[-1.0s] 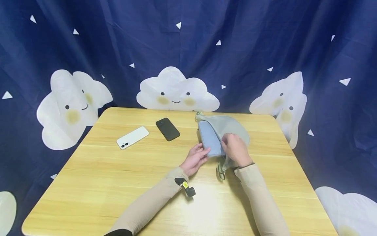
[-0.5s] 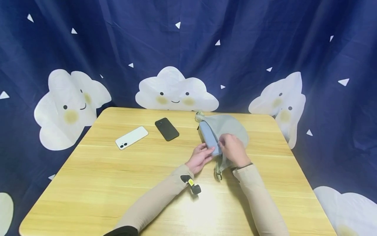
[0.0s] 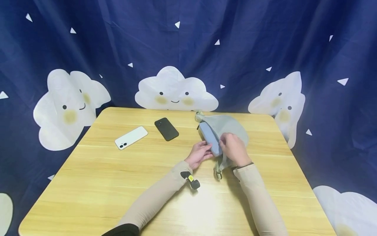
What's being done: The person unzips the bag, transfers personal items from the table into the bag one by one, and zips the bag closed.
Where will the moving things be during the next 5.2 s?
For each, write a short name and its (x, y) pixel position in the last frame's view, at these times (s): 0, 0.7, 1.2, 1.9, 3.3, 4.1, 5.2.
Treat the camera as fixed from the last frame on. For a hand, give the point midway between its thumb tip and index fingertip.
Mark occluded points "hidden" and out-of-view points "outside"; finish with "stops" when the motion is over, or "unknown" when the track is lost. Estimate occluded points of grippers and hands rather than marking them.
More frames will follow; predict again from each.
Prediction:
left hand: (211, 145) (213, 147) (214, 147) (208, 141) (209, 140) (200, 142) (129, 128)

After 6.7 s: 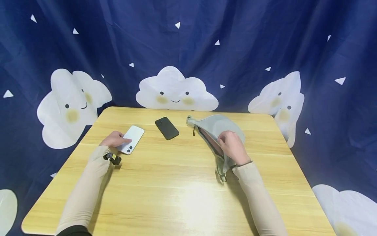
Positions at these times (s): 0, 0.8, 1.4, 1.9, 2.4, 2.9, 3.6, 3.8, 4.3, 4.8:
white smartphone: (131, 140) (133, 137) (136, 136) (141, 134) (148, 134) (154, 135) (163, 136) (166, 137) (176, 139) (186, 141)
left hand: (126, 142) (127, 138) (130, 137) (135, 136) (142, 135) (148, 136) (157, 137) (161, 138) (171, 139) (180, 141)

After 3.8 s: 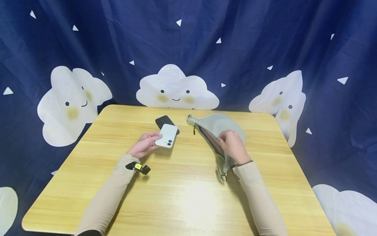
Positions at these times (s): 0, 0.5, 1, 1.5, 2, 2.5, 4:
white smartphone: (167, 136) (177, 138) (186, 140) (193, 141) (196, 139) (199, 137) (213, 139)
left hand: (161, 137) (171, 138) (181, 140) (187, 140) (190, 139) (194, 138) (210, 137)

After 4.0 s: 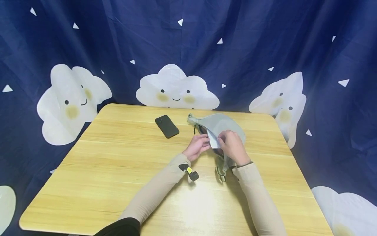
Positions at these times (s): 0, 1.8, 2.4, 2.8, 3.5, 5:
left hand: (210, 138) (209, 135) (209, 134) (211, 135) (198, 136) (169, 123)

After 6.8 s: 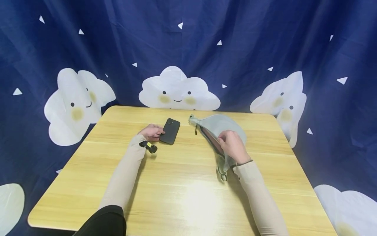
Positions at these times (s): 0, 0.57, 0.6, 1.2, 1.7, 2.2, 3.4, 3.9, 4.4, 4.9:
black smartphone: (170, 131) (169, 131) (169, 131) (170, 132) (175, 134) (179, 134) (193, 138) (199, 138) (201, 136) (208, 137)
left hand: (163, 131) (162, 131) (162, 132) (163, 132) (168, 134) (173, 135) (187, 139) (191, 139) (194, 138) (200, 139)

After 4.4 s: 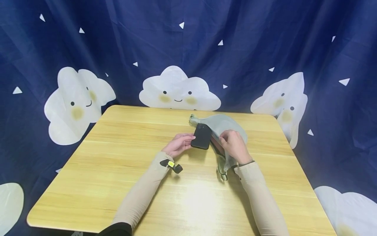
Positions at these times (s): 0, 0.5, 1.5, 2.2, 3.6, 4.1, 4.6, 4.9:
black smartphone: (201, 136) (208, 137) (212, 137) (214, 139) hidden hidden hidden hidden
left hand: (195, 138) (201, 139) (210, 137) (214, 137) (210, 137) (211, 136) (214, 135) (213, 132)

